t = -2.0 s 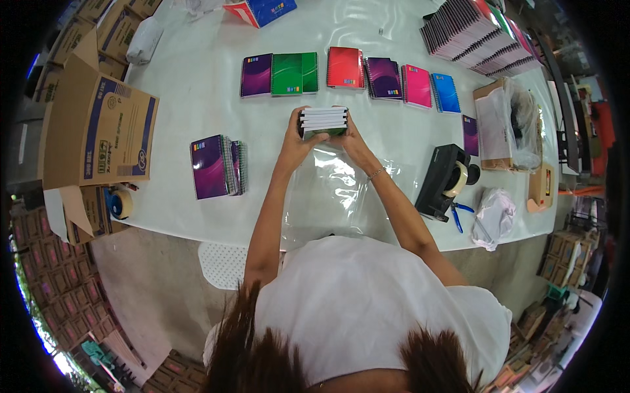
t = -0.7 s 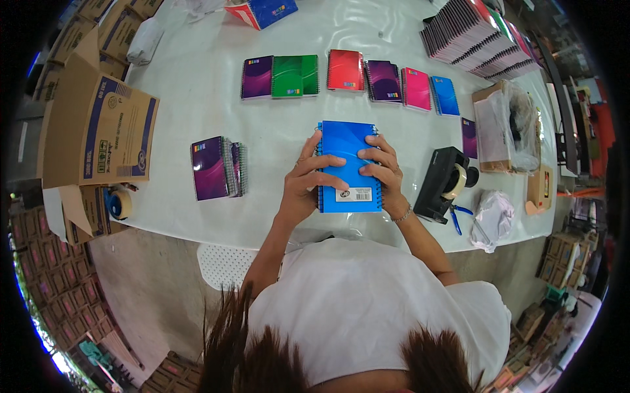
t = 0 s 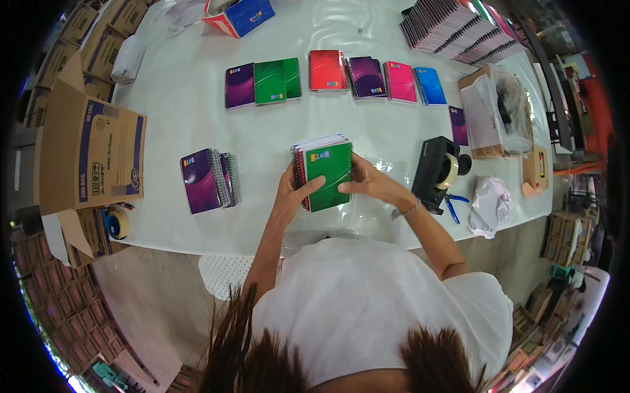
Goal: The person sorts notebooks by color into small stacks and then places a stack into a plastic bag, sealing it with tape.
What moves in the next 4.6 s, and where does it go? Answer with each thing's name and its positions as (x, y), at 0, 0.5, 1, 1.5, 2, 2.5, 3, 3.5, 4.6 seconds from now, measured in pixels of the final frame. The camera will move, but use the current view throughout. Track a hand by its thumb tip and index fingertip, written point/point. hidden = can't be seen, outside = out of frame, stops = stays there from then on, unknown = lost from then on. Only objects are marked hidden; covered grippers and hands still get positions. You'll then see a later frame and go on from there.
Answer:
stack of spiral notebooks: (324, 174) (311, 169) (314, 158) (313, 153) (308, 151) (300, 150) (309, 161) (291, 164) (287, 176)
purple spiral notebook: (366, 77) (365, 76) (365, 75) (333, 83) (281, 160) (272, 158) (278, 159) (237, 163) (235, 178)
red spiral notebook: (326, 70) (326, 70) (326, 70) (326, 70) (326, 70) (326, 68) (296, 125) (276, 170) (277, 178)
left hand: (322, 177)/(314, 156) (302, 169)/(304, 160) (303, 158)/(308, 151) (302, 151)/(305, 143) (291, 153)/(297, 147) (283, 148)/(284, 142) (253, 148)/(288, 139) (272, 164)/(280, 156) (260, 177)/(270, 166)
right hand: (336, 189)/(332, 155) (366, 100)/(360, 74) (369, 95)/(366, 83) (367, 99)/(364, 80) (316, 104)/(311, 95) (324, 89)/(321, 73) (310, 99)/(296, 93) (286, 103)/(288, 73) (262, 86)/(253, 80)

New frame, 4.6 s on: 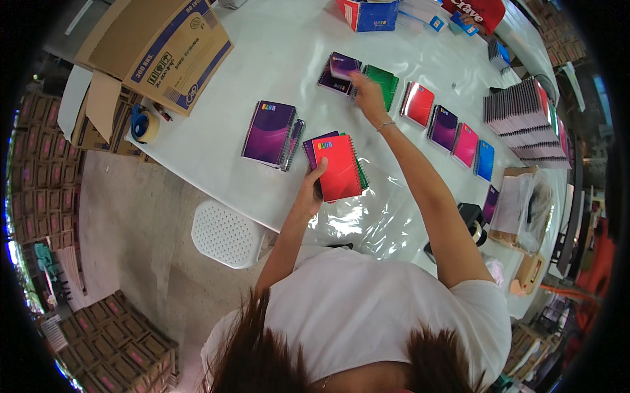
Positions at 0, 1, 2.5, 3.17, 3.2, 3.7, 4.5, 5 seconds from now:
stack of spiral notebooks: (344, 171) (370, 248) (381, 231) (384, 231) (383, 231) (378, 223) stops
red spiral notebook: (338, 168) (383, 225) hidden hidden hidden hidden hidden hidden
purple spiral notebook: (344, 69) (368, 245) hidden hidden hidden hidden hidden hidden
clear plastic wrapping sheet: (364, 211) (364, 211) (364, 211) (364, 211) (364, 211) (364, 211) (370, 221) (374, 224)
left hand: (322, 159)/(329, 155) (356, 213)/(364, 226) (360, 237)/(367, 199) (375, 230)/(370, 198) (377, 227)/(370, 197) (375, 216)/(364, 195) (333, 202)/(323, 184) (331, 203)/(331, 201)
right hand: (355, 84)/(350, 74) (365, 260)/(377, 244) (374, 246)/(397, 220) (386, 241)/(396, 222) (388, 241)/(394, 222) (383, 231)/(387, 222) (397, 249)/(414, 250) (405, 255)/(407, 257)

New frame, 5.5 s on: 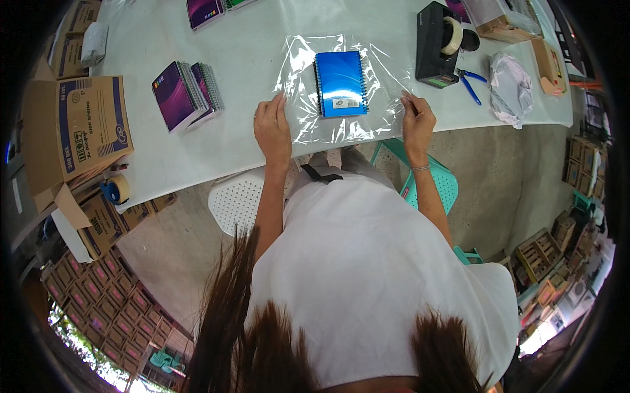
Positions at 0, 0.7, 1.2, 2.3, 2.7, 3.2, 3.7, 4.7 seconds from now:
left hand: (284, 103)/(280, 95) (295, 80)/(290, 76) (300, 71)/(294, 75) (339, 73)/(335, 77) (327, 94)/(331, 69) (346, 104)/(344, 64) (347, 103)/(342, 61) (341, 94)/(336, 72)
right hand: (402, 100)/(406, 98) (394, 82)/(400, 84) (392, 71)/(393, 74) (348, 77)/(353, 77) (348, 72)/(355, 71) (348, 71)/(351, 72) (354, 96)/(347, 69) (459, 70)/(453, 71)

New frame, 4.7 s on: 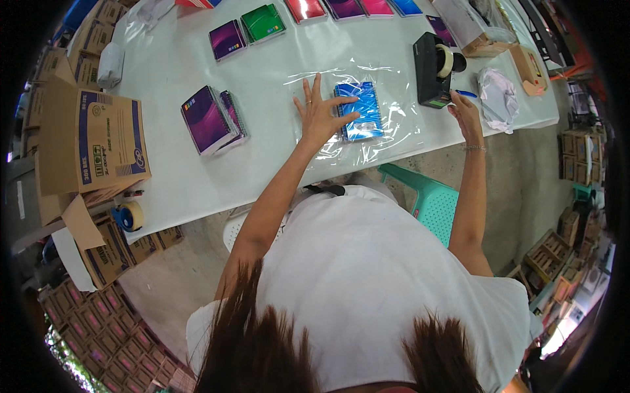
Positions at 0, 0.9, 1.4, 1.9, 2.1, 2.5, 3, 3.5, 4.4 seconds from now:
stack of spiral notebooks: (358, 111) (358, 111) (358, 111) (358, 111) (358, 111) (361, 118) (363, 92) stops
clear plastic wrapping sheet: (357, 112) (358, 112) (357, 113) (359, 111) (359, 111) (361, 116) (364, 92) stops
left hand: (358, 120)/(352, 102) (357, 120)/(351, 102) (356, 118)/(351, 98) (325, 129)/(320, 112) (311, 116)/(304, 101) (350, 100)/(333, 89) (349, 106)/(355, 73) (368, 128)/(328, 85) (353, 101)/(355, 92)
right hand: (453, 90)/(448, 92) (430, 107)/(429, 112) (349, 110)/(360, 109) (419, 127)/(421, 119) (431, 121)/(432, 112) (367, 115)/(371, 99) (377, 105)/(374, 75) (391, 108)/(404, 77) (371, 98)/(367, 88)

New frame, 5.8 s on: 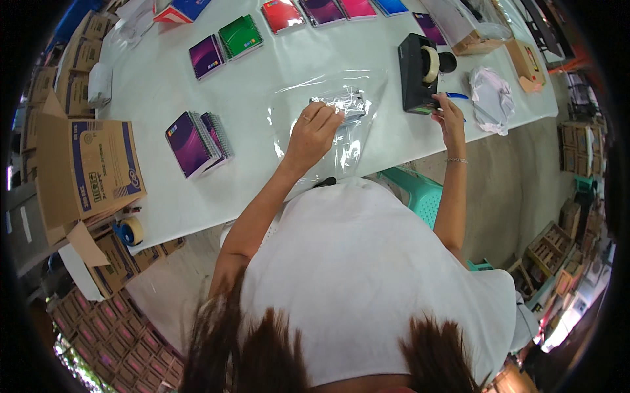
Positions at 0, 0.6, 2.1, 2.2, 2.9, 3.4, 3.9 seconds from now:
stack of spiral notebooks: (341, 110) (341, 109) (340, 109) (342, 107) (327, 113) stops
clear plastic wrapping sheet: (341, 110) (341, 109) (340, 109) (342, 107) (327, 111) (330, 113) (326, 117)
clear plastic sheet: (328, 130) (328, 130) (326, 130) (320, 125) (280, 95) stops
left hand: (339, 121)/(341, 118) (340, 124)/(340, 122) (351, 129)/(350, 93) (352, 122)/(353, 82) (337, 134)/(302, 96) (330, 137)/(325, 121) (317, 135)/(310, 124)
right hand: (439, 95)/(433, 98) (434, 117)/(431, 121) (375, 142)/(382, 148) (360, 148)/(362, 152) (339, 132)/(332, 89) (359, 122)/(359, 104) (353, 130)/(354, 115)

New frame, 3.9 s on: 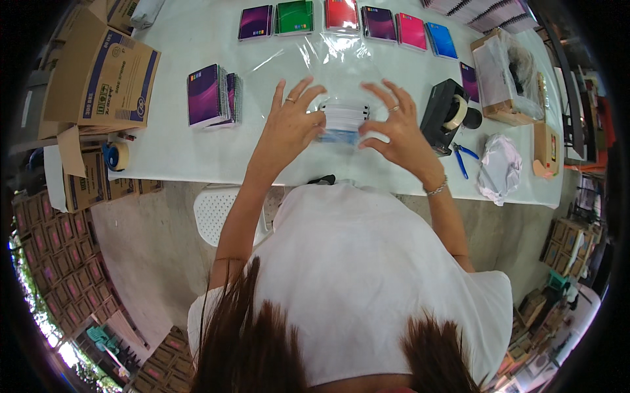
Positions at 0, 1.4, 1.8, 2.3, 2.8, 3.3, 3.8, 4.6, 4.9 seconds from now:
left hand: (327, 134)/(325, 121) (315, 128)/(333, 99) (318, 135)/(307, 102) (332, 134)/(337, 115) (342, 141)/(350, 139) (330, 138)/(329, 119) (338, 120)/(339, 108) (336, 122)/(344, 119) (337, 132)/(344, 125)
right hand: (362, 142)/(368, 129) (357, 142)/(366, 119) (367, 149)/(391, 110) (341, 148)/(348, 117) (341, 140)/(350, 122) (346, 135)/(349, 123) (352, 117)/(357, 93) (346, 136)/(349, 124) (346, 134)/(348, 125)

